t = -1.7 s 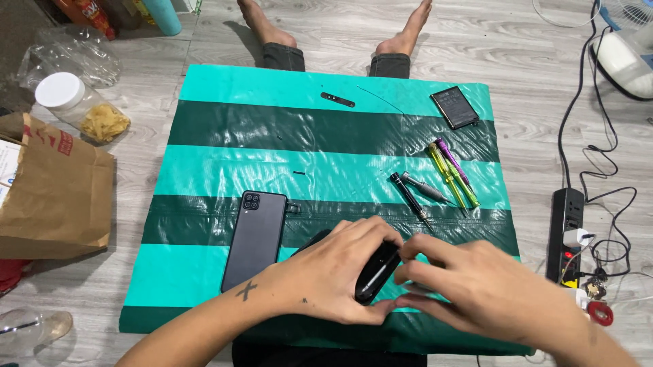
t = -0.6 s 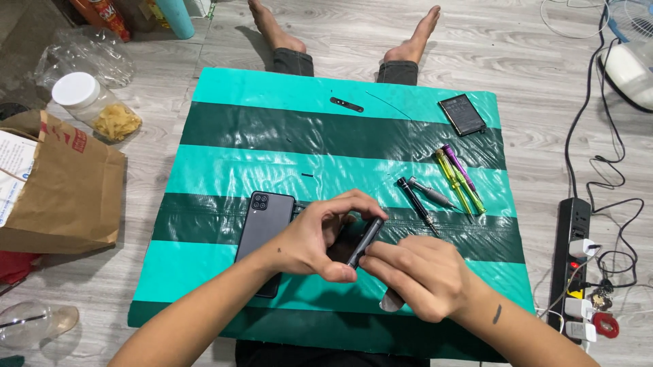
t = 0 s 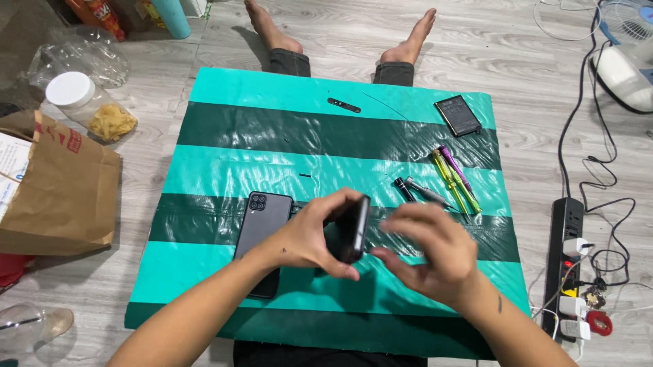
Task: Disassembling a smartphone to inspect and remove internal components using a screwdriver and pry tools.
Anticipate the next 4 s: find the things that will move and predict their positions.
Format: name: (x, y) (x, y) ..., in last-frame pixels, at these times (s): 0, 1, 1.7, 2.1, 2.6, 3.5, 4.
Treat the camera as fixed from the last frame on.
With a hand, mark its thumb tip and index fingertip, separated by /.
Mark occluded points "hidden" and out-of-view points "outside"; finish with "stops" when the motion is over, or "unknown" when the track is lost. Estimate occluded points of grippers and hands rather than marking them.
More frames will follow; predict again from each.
black smartphone body: (352, 230) (357, 248) (359, 251) (358, 253) (355, 252) (343, 231) (340, 243)
black-handled flat pry tool: hidden (404, 241) (407, 244) (407, 250) (398, 245) (371, 249) (378, 254)
left hand: (353, 276)/(367, 212) (369, 235)/(362, 198) (382, 234)/(365, 212) (373, 237)/(367, 212) (369, 229)/(360, 213) (339, 193)/(344, 188) (339, 191)/(364, 200)
right hand: (385, 249)/(389, 228) (394, 239)/(389, 253) (392, 238)/(407, 275) (391, 247)/(395, 272) (387, 245)/(387, 272) (366, 254)/(374, 283) (366, 253)/(375, 272)

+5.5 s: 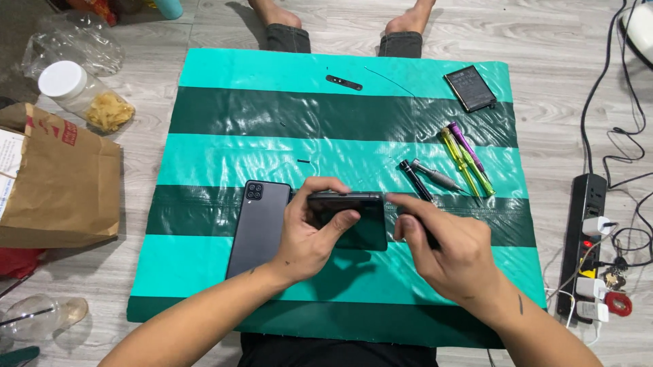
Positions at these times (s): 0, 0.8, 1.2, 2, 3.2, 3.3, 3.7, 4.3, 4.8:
black smartphone body: (349, 217) (351, 225) (347, 221) (344, 216) (337, 230) (333, 226) (323, 242) (307, 234) (291, 232)
phone back cover: hidden hidden hidden hidden (359, 229) (358, 228) (345, 235) (362, 219) (374, 220)
black-handled flat pry tool: (418, 226) (410, 227) (387, 208) (377, 221) hidden hidden (385, 245) (404, 215) (425, 211)
small black fingerprint sensor: hidden hidden hidden hidden hidden hidden hidden (312, 260) (289, 260)
left hand: (357, 217)/(344, 194) (361, 217)/(357, 192) (363, 204)/(359, 191) (360, 197)/(354, 183) (351, 220)/(333, 175) (362, 239)/(333, 178) (330, 220)/(323, 171) (280, 176)/(324, 168) (279, 168)/(321, 177)
right hand: (405, 218)/(394, 196) (395, 214)/(388, 210) (388, 210)/(382, 225) (377, 225)/(386, 246) (368, 262)/(376, 279) (365, 265)/(371, 282) (354, 267)/(376, 267) (373, 226)/(384, 224) (396, 223)/(404, 220)

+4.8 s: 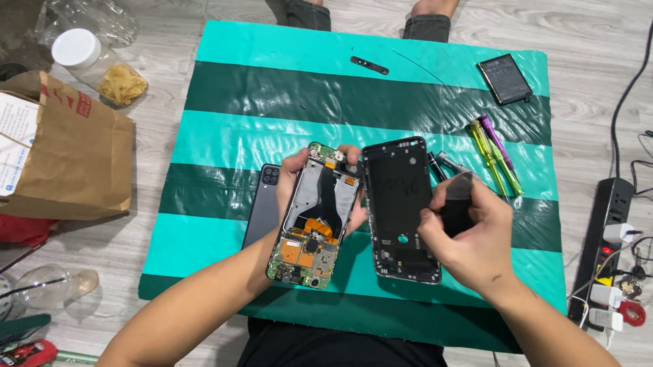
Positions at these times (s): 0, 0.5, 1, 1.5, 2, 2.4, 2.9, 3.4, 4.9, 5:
black smartphone body: (314, 217) (306, 220) (304, 226) (309, 246) (310, 241) (325, 251) (362, 197) (370, 219) (351, 223) (351, 223)
phone back cover: (401, 210) (468, 164) (491, 150) (335, 78) (266, 91) stops
black-handled flat pry tool: (457, 204) (536, 164) (561, 134) (372, 57) (313, 65) (401, 175) (461, 177) (468, 183) (476, 199) (476, 199)
small black fingerprint sensor: (311, 246) (304, 244) (297, 244) (293, 254) (290, 252) (301, 260) (336, 231) (370, 202) (361, 209) (361, 209)
left hand: (306, 149)/(349, 161) (316, 151)/(344, 165) (338, 162)/(367, 177) (366, 194)/(373, 233) (367, 191)/(382, 233) (380, 203)/(429, 240) (327, 133)/(384, 169) (367, 190)/(371, 173) (339, 224)/(335, 206) (339, 224)/(335, 206)
right hand: (423, 214)/(434, 212) (495, 172)/(512, 160) (524, 147)/(534, 139) (358, 79)/(359, 66) (301, 89)/(304, 74) (374, 214)/(368, 176) (437, 199)/(430, 192) (466, 196)/(456, 173) (372, 214)/(366, 204) (370, 214)/(365, 205)

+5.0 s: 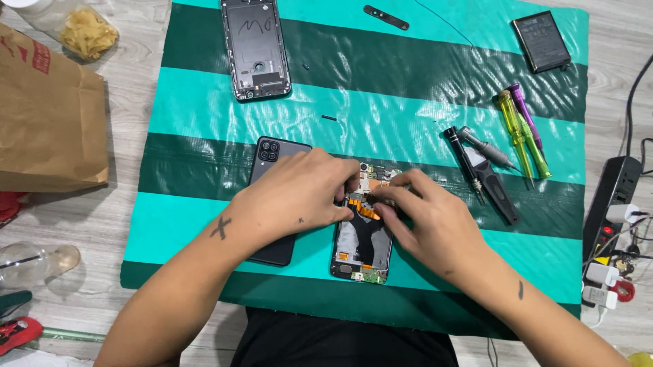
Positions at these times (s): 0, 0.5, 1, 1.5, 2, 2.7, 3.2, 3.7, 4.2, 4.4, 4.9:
black smartphone body: (364, 224) (364, 224) (370, 221) (405, 213) stops
black precision screwdriver: (464, 162) (464, 162) (464, 162) (464, 162) (464, 162) (464, 156) (416, 159) (410, 161) (410, 161) (399, 166) (400, 163)
small black fingerprint sensor: (371, 199) (374, 198) (377, 196) (392, 190) (410, 182) stops
left hand: (346, 216)/(341, 194) (346, 216)/(343, 199) (349, 216)/(344, 202) (362, 218)/(370, 183) (389, 205)/(393, 174) (361, 194)/(364, 178) (369, 203)/(367, 188) (356, 190)/(357, 184) (360, 163)/(374, 149) (384, 166)/(428, 122) (395, 174)/(409, 153)
right hand: (382, 205)/(376, 194) (384, 202)/(379, 197) (398, 203)/(382, 197) (571, 136)/(557, 117) (512, 159)/(516, 153) (470, 170)/(480, 163) (403, 171)/(404, 158) (401, 170)/(398, 159) (396, 173)/(398, 162) (390, 185)/(399, 166) (398, 187)/(394, 157)

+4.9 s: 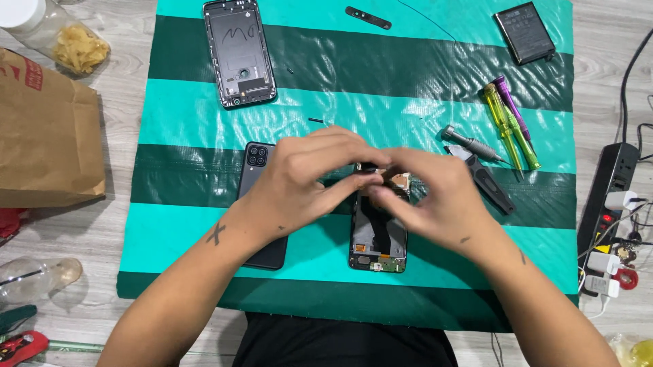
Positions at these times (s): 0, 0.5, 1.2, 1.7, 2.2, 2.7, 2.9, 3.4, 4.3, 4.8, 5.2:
black precision screwdriver: (374, 169) (369, 183) (374, 170) (374, 172) (373, 172) (370, 176) (369, 177) (381, 156) (428, 127) (431, 116) (431, 112)
left hand: (371, 180)/(382, 160) (373, 201)/(371, 116) (356, 191)/(386, 95) (337, 199)/(394, 114) (324, 193)/(377, 123) (332, 185)/(383, 123) (367, 194)/(392, 123) (344, 191)/(348, 178) (352, 187)/(358, 174) (353, 143)/(360, 127) (368, 150)/(365, 149)
right hand: (377, 192)/(372, 162) (375, 197)/(352, 177) (377, 176)/(362, 158) (384, 178)/(372, 157) (381, 181)/(368, 161) (377, 185)/(363, 164) (374, 191)/(361, 165) (383, 174)/(364, 141) (426, 142)/(418, 104) (428, 124)/(426, 94) (429, 122)/(434, 98)

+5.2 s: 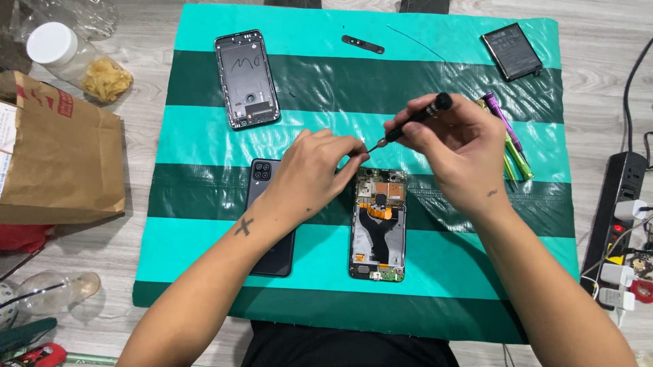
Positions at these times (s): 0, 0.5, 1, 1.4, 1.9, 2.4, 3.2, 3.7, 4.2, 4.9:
black precision screwdriver: (412, 120) (439, 178) (441, 174) (441, 174) (433, 179) (428, 183) (419, 188) (426, 186) (433, 181) (433, 178)
left hand: (361, 158)/(358, 157) (363, 155)/(362, 152) (368, 163)/(370, 163) (371, 193)/(373, 186) (367, 194)/(388, 186) (370, 170)/(372, 166) (388, 198)/(432, 103) (415, 201)/(447, 114) (404, 196)/(447, 115) (416, 199)/(434, 132)
right hand: (410, 129)/(413, 108) (431, 183)/(445, 165) (426, 175)/(436, 165) (432, 175)/(440, 165) (421, 191)/(442, 155) (414, 193)/(422, 165) (423, 202)/(414, 175) (433, 204)/(415, 168) (438, 201)/(421, 158) (425, 190)/(427, 156)

